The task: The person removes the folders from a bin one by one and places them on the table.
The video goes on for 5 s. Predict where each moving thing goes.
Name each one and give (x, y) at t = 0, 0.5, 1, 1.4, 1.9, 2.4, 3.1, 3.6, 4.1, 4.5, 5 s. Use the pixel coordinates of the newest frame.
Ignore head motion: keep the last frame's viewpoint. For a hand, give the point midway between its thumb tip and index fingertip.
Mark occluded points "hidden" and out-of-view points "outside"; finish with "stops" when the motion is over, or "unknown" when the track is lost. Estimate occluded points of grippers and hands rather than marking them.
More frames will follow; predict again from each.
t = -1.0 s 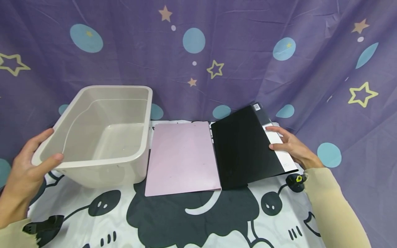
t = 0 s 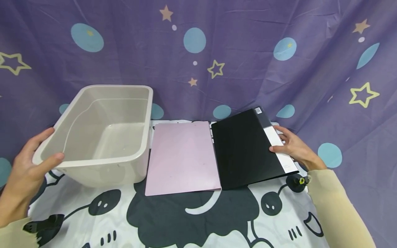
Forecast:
right hand: (267, 137) (268, 140) (267, 142) (268, 144) (267, 145) (267, 147) (266, 149) (265, 151) stops

